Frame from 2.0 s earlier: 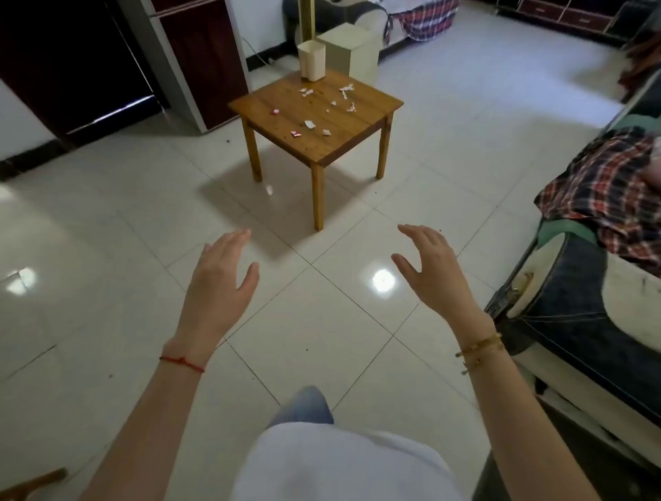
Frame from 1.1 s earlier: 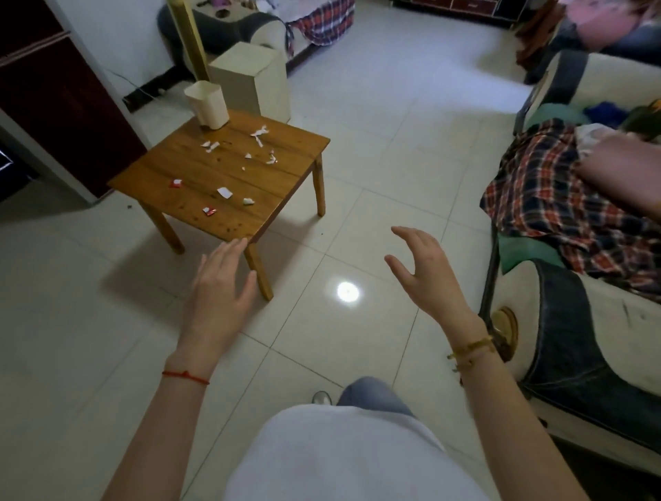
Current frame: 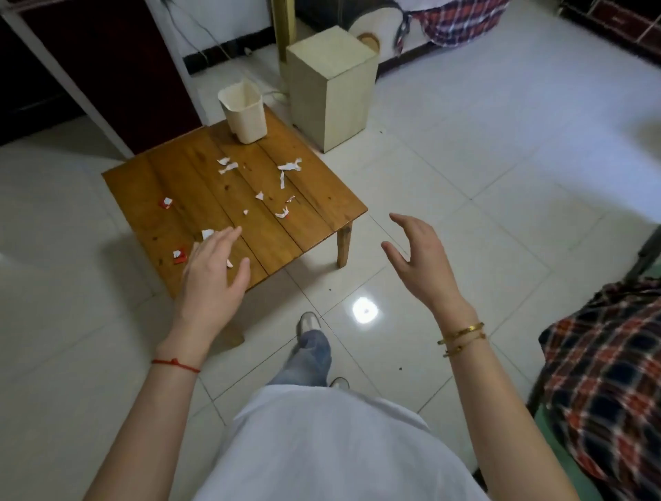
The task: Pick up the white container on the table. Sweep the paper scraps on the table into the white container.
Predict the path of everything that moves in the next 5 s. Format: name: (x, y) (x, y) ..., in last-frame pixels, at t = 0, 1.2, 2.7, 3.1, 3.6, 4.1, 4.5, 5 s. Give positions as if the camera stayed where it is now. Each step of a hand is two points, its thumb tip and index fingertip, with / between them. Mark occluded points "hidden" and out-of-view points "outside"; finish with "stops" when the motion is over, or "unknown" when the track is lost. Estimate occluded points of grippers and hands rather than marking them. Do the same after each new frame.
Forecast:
white plastic container: (244, 112) (244, 112) (249, 139) (282, 199) (319, 246) (324, 269) (317, 269) (310, 269)
curled white paper scrap: (282, 214) (282, 214) (282, 214) (282, 214) (282, 214) (282, 214) (282, 214) (277, 235)
small red and clear wrapper strip: (291, 198) (291, 198) (291, 198) (291, 198) (291, 198) (287, 196) (284, 219) (287, 242)
left hand: (247, 258)/(240, 229) (226, 91)/(213, 84) (242, 141)/(236, 145) (272, 206)/(261, 211) (309, 255)/(303, 255) (319, 277)/(314, 279) (312, 279)/(310, 277) (304, 277)/(301, 277)
right hand: (385, 242)/(393, 216) (294, 89)/(294, 79) (289, 137)/(287, 134) (305, 171)/(301, 166) (302, 197)/(295, 190) (292, 210)/(284, 199) (306, 242)/(293, 236) (287, 233)/(277, 224)

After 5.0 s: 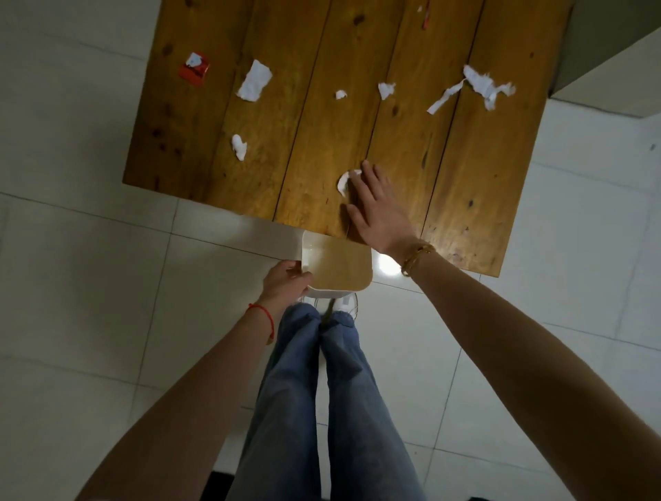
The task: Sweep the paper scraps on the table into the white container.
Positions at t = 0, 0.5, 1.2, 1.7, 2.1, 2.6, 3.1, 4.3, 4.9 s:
white plastic container: (337, 263) (311, 263) (226, 233) (215, 232) (223, 228) (244, 239) (257, 244) (16, 282) outside
small red and clear wrapper strip: (335, 218) (299, 258) (221, 223) (211, 225) (218, 216) (234, 226) (250, 236) (60, 263) outside
small crumpled white paper scrap: (240, 147) (240, 147) (222, 150) hidden hidden hidden hidden hidden hidden
rectangular white paper scrap: (254, 81) (254, 81) (254, 81) (254, 81) (249, 82) (242, 228) hidden hidden hidden
left hand: (310, 278)/(309, 270) (291, 281)/(290, 274) (211, 245)/(210, 239) (205, 236)/(205, 233) (208, 233)/(211, 227) (230, 245)/(230, 239) (237, 251)/(239, 243) (38, 304)/(64, 280) outside
right hand: (351, 203)/(357, 171) (318, 237)/(310, 203) (229, 172)/(228, 141) (229, 187)/(234, 155) (232, 113)/(244, 82) (249, 228)/(248, 200) (311, 122)/(328, 93) (142, 259)/(152, 214) outside

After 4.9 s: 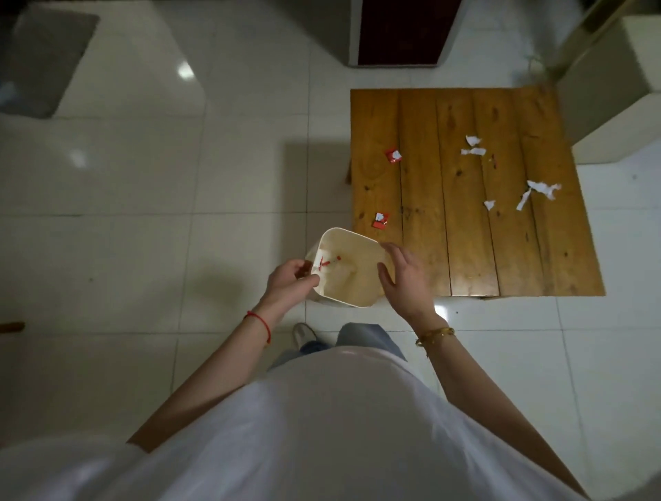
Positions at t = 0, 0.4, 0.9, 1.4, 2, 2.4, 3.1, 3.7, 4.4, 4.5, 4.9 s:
white plastic container: (347, 268) (323, 215) (345, 147) (325, 152) (320, 185) (327, 196) (331, 186) (331, 179) (320, 120) (320, 105) (337, 42)
small red and clear wrapper strip: (329, 261) (308, 210) (334, 136) (327, 137) (323, 174) (327, 186) (334, 175) hidden hidden hidden hidden
red and white wrapper: (380, 220) (380, 220) (380, 220) (380, 220) (380, 220) (367, 204) (322, 182) (317, 178) (301, 124) (301, 111) (318, 52)
red and white wrapper: (393, 156) (393, 156) (393, 156) (393, 156) (393, 156) (393, 156) (389, 154) (331, 170) (320, 126) (320, 113) (337, 56)
left hand: (318, 280)/(317, 268) (293, 219)/(298, 214) (318, 140)/(323, 135) (308, 132)/(318, 131) (309, 166)/(316, 166) (316, 179)/(322, 179) (324, 172)/(327, 169) (319, 166)/(322, 164) (298, 106)/(306, 105) (298, 92)/(305, 92) (312, 28)/(319, 33)
right hand: (380, 264)/(382, 244) (367, 220)/(376, 202) (385, 160)/(397, 155) (367, 180)/(382, 184) (363, 208)/(381, 212) (349, 196)/(367, 199) (377, 151)/(395, 147) (323, 167)/(334, 167) (329, 128)/(347, 132) (331, 114)/(348, 118) (358, 51)/(369, 56)

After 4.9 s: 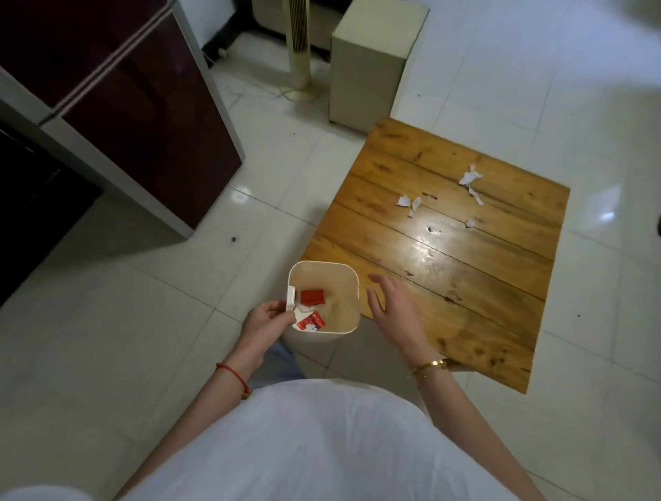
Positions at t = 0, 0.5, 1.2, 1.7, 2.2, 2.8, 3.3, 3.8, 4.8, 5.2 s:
white plastic container: (323, 297) (239, 202) (275, 82) (323, 65) (327, 109) (328, 169) (332, 175) (329, 162) (388, 63) (441, 26)
red and white wrapper: (310, 321) (223, 223) (259, 100) (307, 73) (318, 106) (323, 164) (328, 172) (318, 159) (372, 70) (427, 31)
red and white wrapper: (312, 296) (232, 202) (270, 86) (324, 67) (333, 112) (333, 169) (340, 176) (330, 161) (388, 69) (444, 32)
short white paper strip: (414, 207) (414, 207) (414, 207) (414, 207) (414, 207) (413, 204) (373, 189) (326, 169) hidden hidden
squarish white paper scrap: (404, 201) (404, 201) (404, 201) (404, 201) (404, 201) (404, 201) (366, 182) (330, 163) hidden hidden
left hand: (295, 319)/(292, 309) (206, 211)/(208, 203) (248, 72)/(254, 81) (308, 50)/(311, 54) (325, 94)/(328, 97) (327, 155)/(329, 156) (333, 162)/(335, 163) (324, 150)/(326, 150) (378, 45)/(381, 53) (436, 7)/(440, 16)
right hand: (369, 290)/(369, 277) (284, 202)/(290, 194) (315, 93)/(322, 91) (360, 74)/(372, 73) (359, 133)/(372, 142) (394, 189)/(410, 196) (357, 173)/(372, 179) (330, 158)/(341, 165) (391, 81)/(405, 88) (435, 48)/(447, 59)

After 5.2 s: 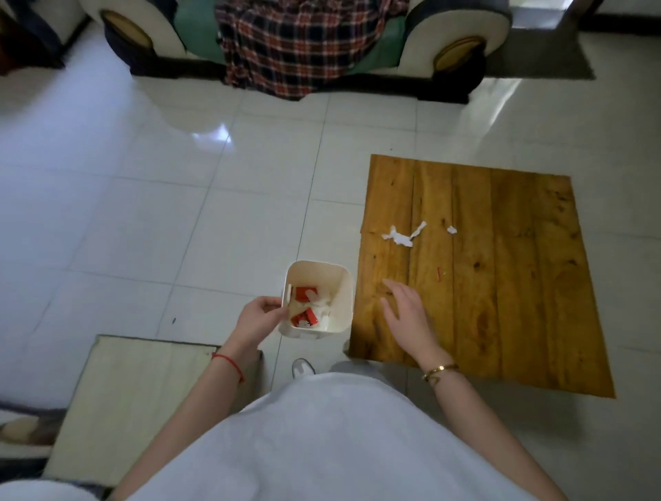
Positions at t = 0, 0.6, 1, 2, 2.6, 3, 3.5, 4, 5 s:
white plastic container: (317, 299) (326, 210) (355, 176) (340, 192) (340, 227) stops
red and white wrapper: (305, 318) (310, 220) (338, 177) (330, 182) (332, 219) (340, 224) stops
red and white wrapper: (306, 294) (318, 204) (353, 168) (345, 184) (344, 219) (351, 222) stops
long torn white paper scrap: (402, 239) (402, 239) (402, 239) (402, 239) (397, 237) (363, 230) hidden hidden hidden
left hand: (289, 313)/(287, 305) (299, 209)/(302, 209) (335, 164)/(335, 170) (334, 178)/(335, 178) (336, 219)/(337, 214) (343, 220)/(342, 221) (346, 218)/(346, 214) (345, 221)/(345, 218) (344, 219)/(343, 218)
right hand: (384, 298)/(384, 280) (383, 226)/(391, 216) (410, 196)/(422, 192) (379, 215)/(393, 222) (390, 232)/(403, 233) (351, 226)/(358, 225) (421, 252)/(440, 261) (350, 221)/(366, 221) (361, 220)/(377, 219)

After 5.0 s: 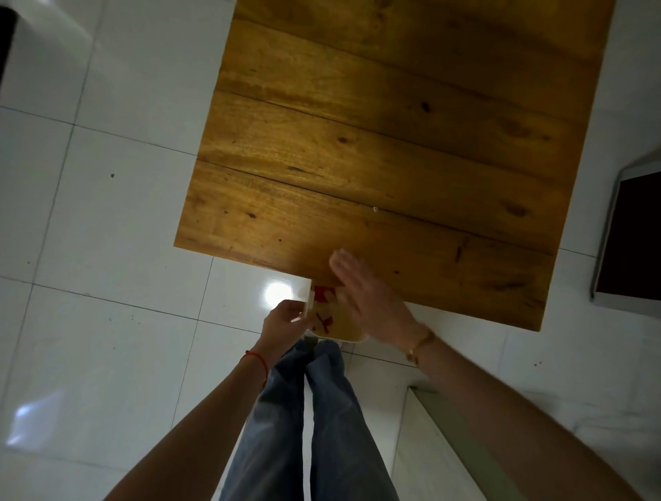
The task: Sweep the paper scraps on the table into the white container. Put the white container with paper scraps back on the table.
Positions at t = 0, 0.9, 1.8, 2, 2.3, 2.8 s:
white plastic container: (335, 313) (330, 317) (363, 333) (369, 277) (366, 160) (366, 70)
red and white wrapper: (325, 323) (319, 334) (350, 368) (359, 316) (353, 198) (355, 98)
red and white wrapper: (324, 294) (315, 307) (347, 327) (356, 272) (354, 152) (360, 56)
left hand: (321, 314)/(310, 309) (312, 322)/(307, 326) (310, 364)/(314, 340) (309, 305)/(318, 273) (318, 171)/(323, 162) (320, 90)/(330, 76)
right hand: (340, 290)/(336, 258) (332, 339)/(327, 306) (410, 357)/(407, 327) (420, 304)/(420, 270) (414, 185)/(418, 160) (403, 98)/(413, 78)

